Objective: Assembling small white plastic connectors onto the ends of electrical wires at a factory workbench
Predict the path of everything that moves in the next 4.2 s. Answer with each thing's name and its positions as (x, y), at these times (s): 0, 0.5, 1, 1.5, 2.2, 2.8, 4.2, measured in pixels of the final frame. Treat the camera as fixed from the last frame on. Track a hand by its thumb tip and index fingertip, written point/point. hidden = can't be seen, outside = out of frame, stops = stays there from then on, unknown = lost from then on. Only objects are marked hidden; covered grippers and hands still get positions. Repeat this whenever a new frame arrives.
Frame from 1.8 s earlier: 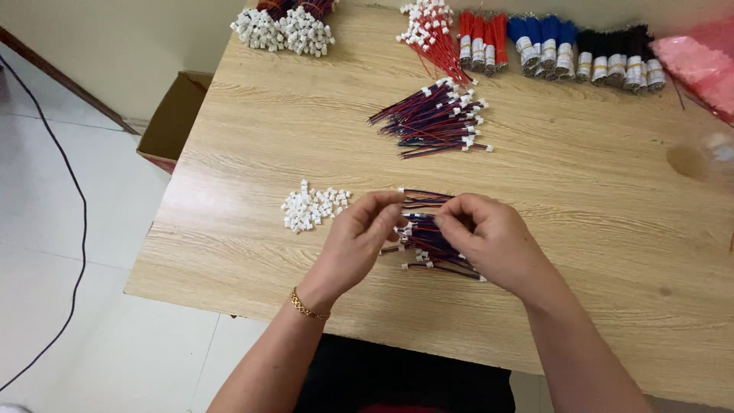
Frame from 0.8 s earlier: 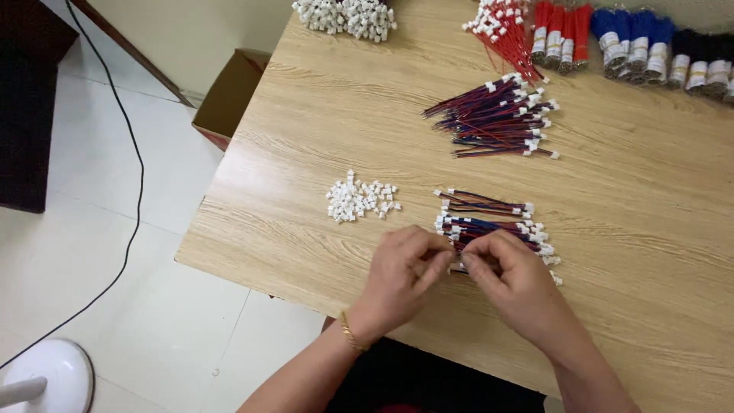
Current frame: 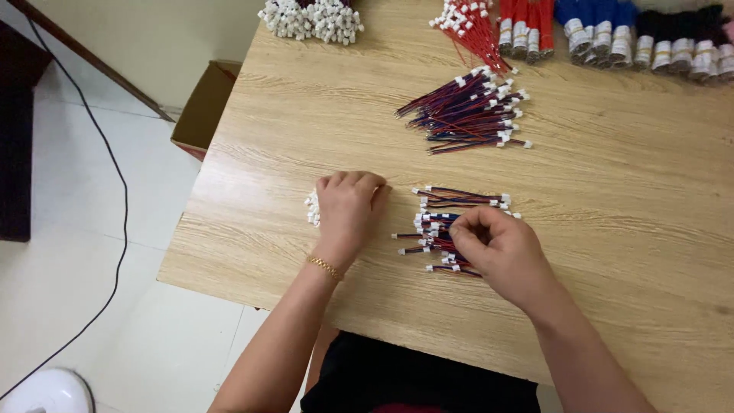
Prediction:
left hand: (382, 188)/(383, 184) (429, 223)/(439, 214) (433, 228)/(441, 218) (434, 230)/(440, 219) (430, 220)/(437, 214) (431, 218)/(440, 212) (418, 211)/(423, 199)
right hand: (455, 238)/(453, 234) (458, 243)/(461, 245) (454, 242)/(458, 245) (457, 239)/(462, 243) (450, 239)/(441, 229) (453, 232)/(455, 230) (497, 149)/(501, 132)

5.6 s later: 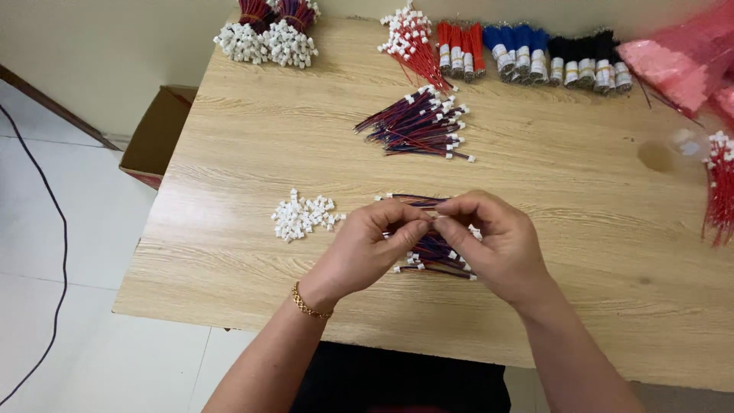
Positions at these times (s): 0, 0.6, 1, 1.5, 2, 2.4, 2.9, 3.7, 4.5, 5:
red and blue wire pair with white plug: (437, 221) (426, 220) (415, 236) (414, 227) (412, 225) (407, 232) (406, 232) (414, 236) stops
left hand: (427, 227)/(434, 224) (396, 226)/(397, 228) (411, 235)/(411, 235) (402, 226)/(404, 226) (403, 230)/(403, 230) (358, 220)/(357, 199) (345, 218)/(343, 213) (396, 234)/(394, 222) (396, 238)/(401, 228) (395, 239)/(398, 229)
right hand: (443, 223)/(443, 205) (451, 212)/(454, 203) (423, 243)/(422, 238) (426, 235)/(425, 234) (420, 237)/(415, 225) (413, 240)/(413, 236) (409, 235)/(408, 233) (418, 244)/(420, 245) (416, 245)/(418, 248) (414, 244)/(414, 248)

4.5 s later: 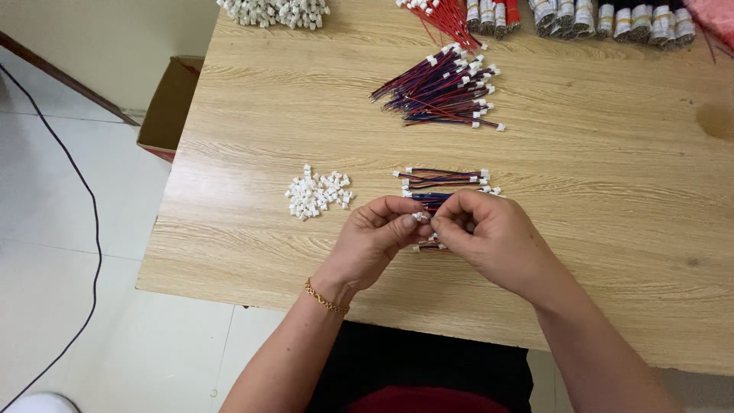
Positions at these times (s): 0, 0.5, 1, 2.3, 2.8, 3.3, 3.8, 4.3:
red and blue wire pair with white plug: (432, 219) (431, 219) (433, 219) (430, 218) (425, 217) (430, 217) (429, 215) (425, 206)
right hand: (435, 228)/(437, 231) (433, 226)/(433, 231) (438, 226)/(441, 232) (437, 222)/(440, 226) (431, 225)/(431, 223) (436, 217)/(441, 220) (440, 208)/(444, 218) (429, 203)/(434, 210)

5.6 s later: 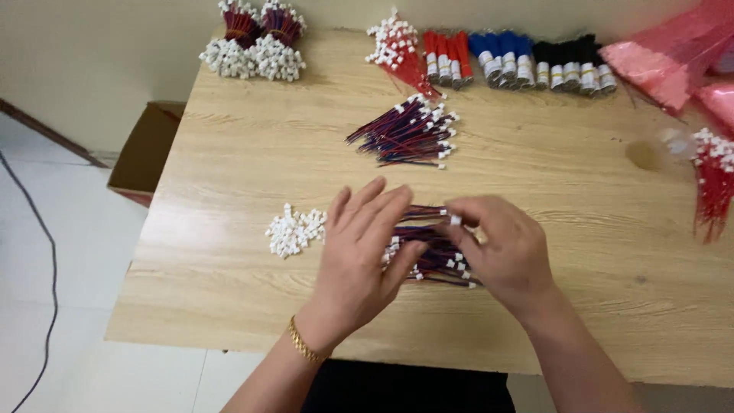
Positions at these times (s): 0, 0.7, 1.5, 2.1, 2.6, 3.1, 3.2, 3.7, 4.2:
red and blue wire pair with white plug: (423, 225) (428, 238) (402, 239) (401, 236) (397, 236) (398, 235) (398, 235) (401, 242) (393, 254)
left hand: (426, 242)/(412, 195) (379, 246)/(384, 248) (373, 232)/(390, 235) (389, 239)/(392, 240) (385, 234)/(390, 236) (382, 232)/(392, 233) (379, 230)/(391, 235) (393, 242)/(395, 241) (332, 237)/(327, 225)
right hand: (442, 221)/(448, 205) (465, 236)/(465, 205) (417, 252)/(419, 251) (416, 242)/(411, 240) (406, 239)/(401, 238) (405, 240)/(407, 241) (406, 241)/(406, 241) (408, 242)/(405, 243) (396, 258)/(394, 254)

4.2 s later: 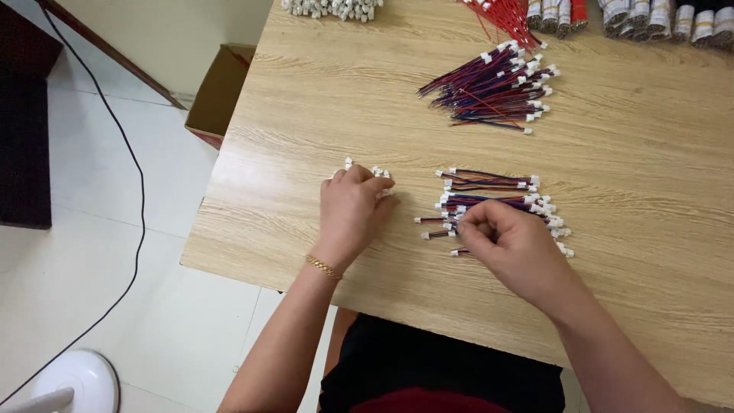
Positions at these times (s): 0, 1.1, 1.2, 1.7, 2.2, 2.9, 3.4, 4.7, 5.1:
red and blue wire pair with white plug: (459, 226) (474, 230) (474, 230) (473, 227) (471, 224) (473, 227) (474, 227) (472, 218) (469, 218)
left hand: (393, 200)/(389, 186) (448, 218)/(459, 211) (448, 217)/(460, 212) (448, 217)/(457, 210) (445, 216)/(456, 209) (447, 217)/(457, 211) (449, 218)/(459, 211) (455, 213)/(462, 206) (456, 214)/(462, 209)
right hand: (462, 231)/(460, 227) (479, 234)/(477, 237) (479, 235)/(477, 238) (476, 234)/(476, 236) (475, 227)/(477, 232) (478, 231)/(480, 235) (478, 231)/(481, 235) (475, 223)/(474, 225) (474, 225)/(474, 227)

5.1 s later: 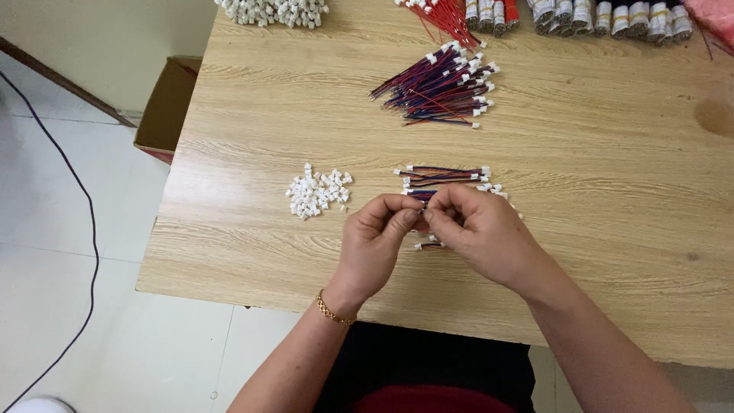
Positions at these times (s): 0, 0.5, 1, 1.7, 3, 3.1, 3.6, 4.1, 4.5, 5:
red and blue wire pair with white plug: (440, 122) (440, 122) (440, 122) (440, 122) (459, 172) (455, 175) (445, 180) (452, 164) (427, 181) (430, 182)
left hand: (413, 209)/(418, 204) (406, 202)/(412, 197) (407, 202)/(414, 197) (412, 205)/(417, 199) (454, 178)/(463, 164) (449, 181)/(457, 177) (446, 183)/(454, 183) (407, 174)/(406, 188) (426, 188)/(427, 184) (425, 187)/(427, 188)
right hand: (429, 219)/(429, 221) (422, 218)/(417, 217) (430, 215)/(433, 212) (427, 210)/(429, 211) (462, 165)/(456, 166) (461, 171)/(452, 168) (451, 171)/(445, 173) (504, 148)/(493, 149) (436, 183)/(432, 184) (437, 193)/(433, 190)

